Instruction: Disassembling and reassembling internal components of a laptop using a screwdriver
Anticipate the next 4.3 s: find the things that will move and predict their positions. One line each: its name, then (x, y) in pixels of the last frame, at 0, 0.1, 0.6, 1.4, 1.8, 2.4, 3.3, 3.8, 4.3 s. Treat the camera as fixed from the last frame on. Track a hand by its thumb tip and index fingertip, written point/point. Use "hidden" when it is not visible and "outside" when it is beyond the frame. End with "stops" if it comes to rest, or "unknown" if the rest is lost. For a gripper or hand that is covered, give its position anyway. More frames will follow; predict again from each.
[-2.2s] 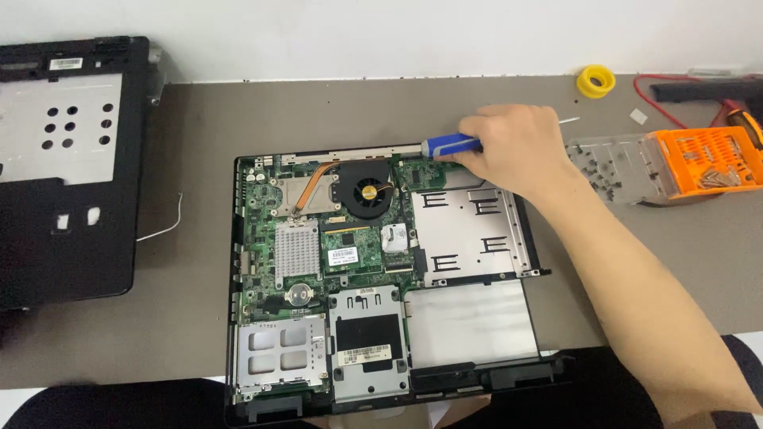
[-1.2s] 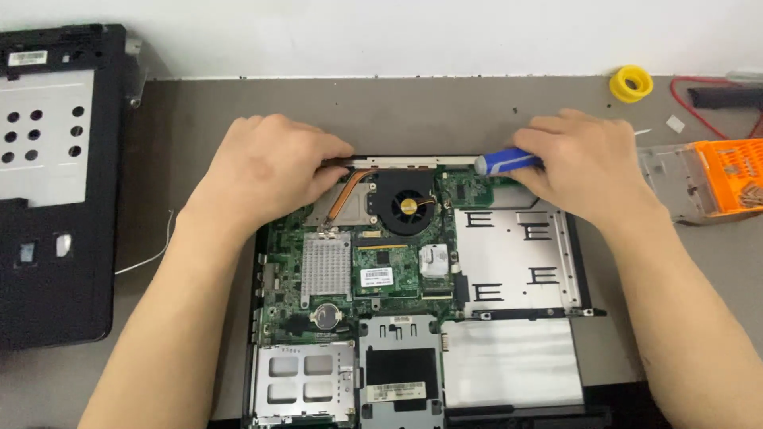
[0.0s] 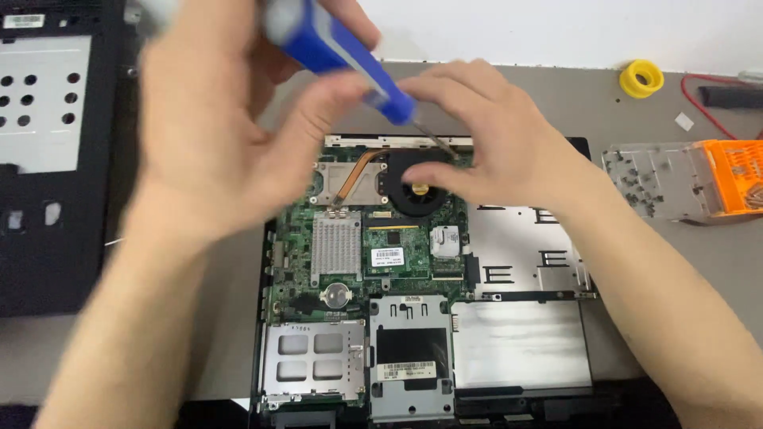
blue and grey screwdriver: (361, 76) (368, 79) (373, 110) (380, 122) (382, 127) (398, 120) (402, 128) (416, 133) (397, 119)
left hand: (376, 82)/(352, 24) (366, 70)/(355, 11) (376, 102)/(382, 52) (390, 114)/(423, 43) (394, 128)/(432, 52) (391, 134)/(442, 91) (417, 122)/(441, 85) (446, 141)/(468, 92) (440, 116)/(427, 80)
right hand: (407, 177)/(398, 89) (444, 162)/(417, 124) (455, 185)/(453, 166) (420, 172)/(398, 160) (424, 176)/(396, 163) (424, 167)/(405, 146) (402, 164)/(408, 121) (413, 168)/(405, 173) (389, 168)/(378, 176)

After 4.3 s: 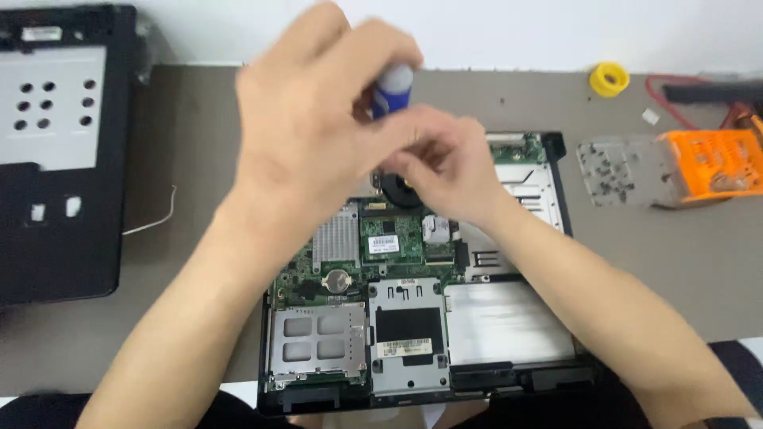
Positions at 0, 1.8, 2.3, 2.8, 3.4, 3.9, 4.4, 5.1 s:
blue and grey screwdriver: (387, 105) (387, 108) (387, 101) (395, 92) (394, 99) (403, 101) (421, 101) (422, 93)
left hand: (423, 100)/(411, 66) (408, 103)/(415, 40) (401, 93)/(403, 29) (408, 86)/(416, 25) (412, 102)/(417, 38) (300, 37)/outside unknown

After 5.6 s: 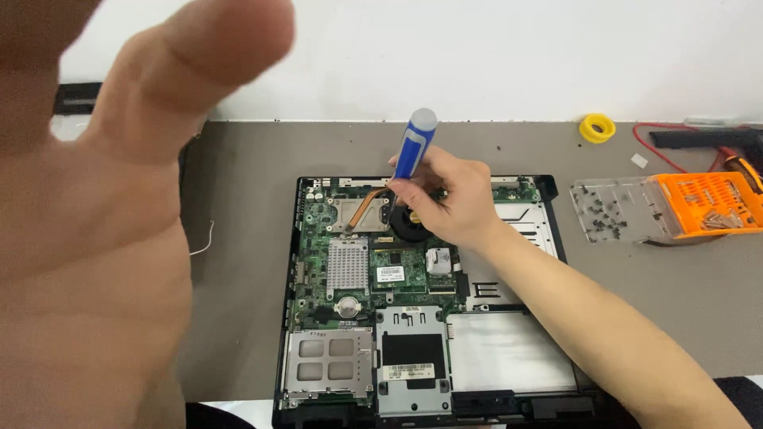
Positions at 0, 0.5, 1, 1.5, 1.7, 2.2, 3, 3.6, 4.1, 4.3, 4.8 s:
blue and grey screwdriver: (408, 158) (397, 168) (384, 176) (388, 169) (370, 169) (274, 168) (304, 166) (298, 154) (299, 156) (309, 150) (304, 157)
left hand: (372, 160)/(371, 37) (390, 169)/(439, 123) (435, 184)/(418, 148) (428, 181)/(409, 143) (414, 154)/(371, 149) (297, 122)/(268, 147) (347, 149)/(318, 145) (325, 164)/(308, 135) (310, 144)/(320, 118) (350, 165)/(325, 117) (328, 180)/(315, 128)
right hand: (392, 179)/(395, 171) (401, 191)/(401, 191) (383, 207)/(378, 214) (411, 187)/(395, 175) (400, 225)/(382, 181) (373, 237)/(378, 199) (370, 235)/(378, 196) (372, 236)/(381, 197) stops

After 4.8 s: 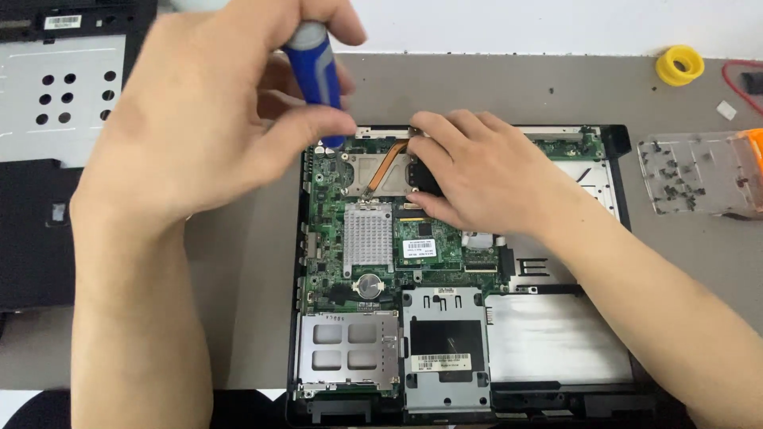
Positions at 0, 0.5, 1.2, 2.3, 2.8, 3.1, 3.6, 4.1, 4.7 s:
blue and grey screwdriver: (323, 95) (278, 70) (281, 74) (282, 73) (281, 77) (299, 84) (307, 61) (307, 64) (286, 56)
left hand: (358, 131)/(340, 47) (305, 21)/(258, 22) (309, 23)/(260, 17) (305, 22)/(264, 25) (308, 40)/(271, 35) (343, 61)/(322, 53) (327, 71)/(323, 19) (365, 14)/(292, 21) (355, 38)/(270, 8)
right hand: (408, 198)/(418, 145) (409, 197)/(417, 145) (409, 195)/(403, 156) (412, 198)/(396, 189) (410, 197)/(394, 188) (409, 197)/(393, 190) (412, 199)/(395, 191) (411, 199)/(398, 178) (407, 195)/(421, 170)

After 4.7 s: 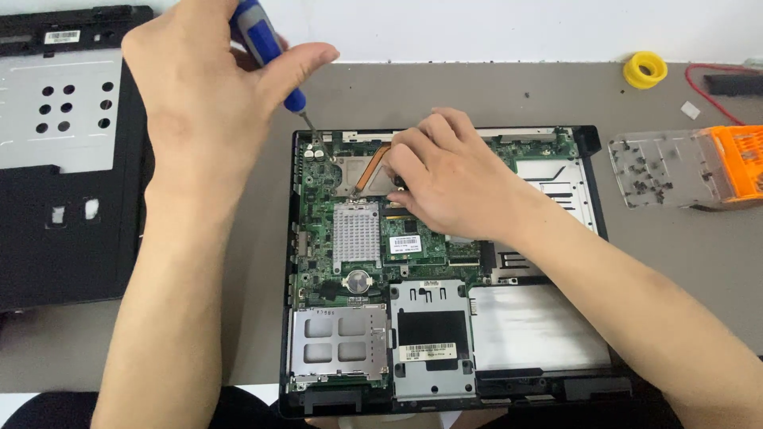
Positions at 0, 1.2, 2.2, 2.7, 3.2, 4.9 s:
blue and grey screwdriver: (274, 64) (282, 71) (377, 96) (418, 73) (429, 62) (422, 59)
left hand: (337, 48)/(259, 21) (290, 79)/(291, 18) (412, 101)/(374, 35) (406, 76)/(432, 44) (451, 73)/outside (425, 54)/(440, 15)
right hand: (392, 193)/(404, 169) (393, 198)/(410, 161) (407, 197)/(426, 139) (399, 201)/(416, 139) (398, 203)/(414, 108) (397, 205)/(422, 127)

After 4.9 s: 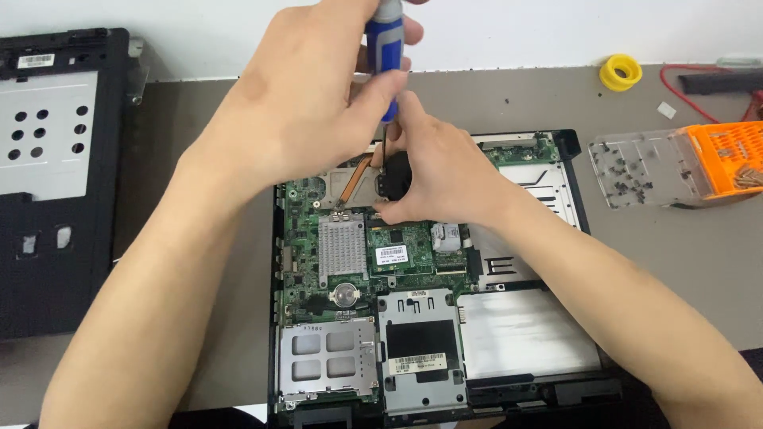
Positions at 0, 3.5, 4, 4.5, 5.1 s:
blue and grey screwdriver: (386, 74) (379, 84) (364, 78) (372, 98) (386, 110)
left hand: (389, 69)/(401, 31) (371, 90)/(387, 65) (389, 83)/(369, 51) (378, 109)/(398, 57) (380, 127)/(409, 80)
right hand: (377, 217)/(397, 138) (380, 214)/(386, 121) (382, 212)/(390, 129) (382, 205)/(385, 137) (393, 204)/(390, 141)

